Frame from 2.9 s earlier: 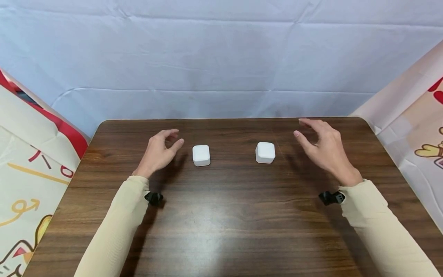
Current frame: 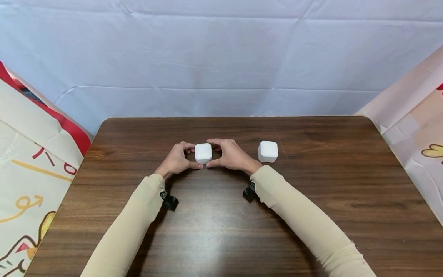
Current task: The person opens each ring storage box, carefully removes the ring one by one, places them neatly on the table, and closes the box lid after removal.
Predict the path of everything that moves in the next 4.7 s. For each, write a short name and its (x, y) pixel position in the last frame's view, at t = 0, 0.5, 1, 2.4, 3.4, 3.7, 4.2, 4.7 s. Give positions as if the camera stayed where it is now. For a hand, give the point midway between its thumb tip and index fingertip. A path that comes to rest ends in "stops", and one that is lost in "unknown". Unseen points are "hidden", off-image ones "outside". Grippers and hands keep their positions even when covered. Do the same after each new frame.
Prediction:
right hand: (211, 153) (210, 153) (210, 153) (211, 142) (218, 151) (214, 156) stops

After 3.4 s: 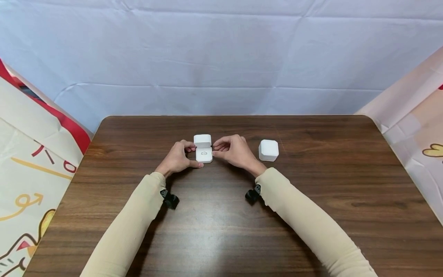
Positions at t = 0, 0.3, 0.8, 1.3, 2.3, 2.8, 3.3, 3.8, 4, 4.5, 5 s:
silver ring: (204, 153) (204, 153) (204, 153) (204, 153) (205, 153) (206, 164) (206, 179) stops
right hand: (218, 150) (215, 154) (212, 154) (211, 154) (212, 153) (215, 165) (214, 180) stops

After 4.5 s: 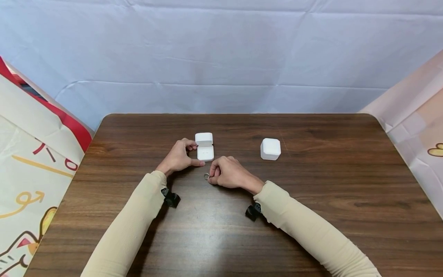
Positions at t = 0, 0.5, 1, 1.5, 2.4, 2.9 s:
right hand: (215, 179) (215, 179) (219, 161) (219, 141) (214, 138) (213, 139)

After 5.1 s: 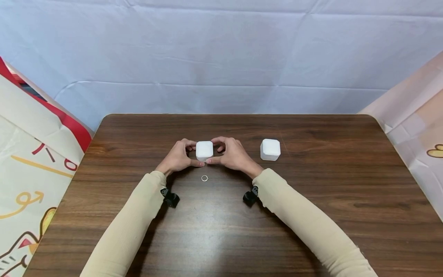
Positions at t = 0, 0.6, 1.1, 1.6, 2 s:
left hand: (208, 156) (208, 151) (226, 143) (250, 144) (259, 147)
right hand: (214, 151) (231, 149) (262, 142) (282, 147) (280, 152)

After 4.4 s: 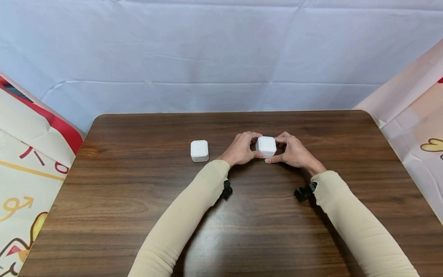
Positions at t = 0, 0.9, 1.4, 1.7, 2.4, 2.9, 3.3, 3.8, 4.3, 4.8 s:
left hand: (268, 145) (268, 140) (268, 135) (267, 134) (262, 143) (268, 149) stops

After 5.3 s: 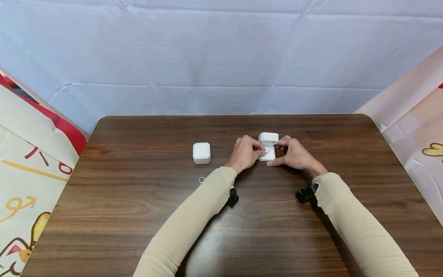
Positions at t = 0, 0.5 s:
silver ring: (267, 152) (268, 162)
left hand: (270, 152) (271, 164)

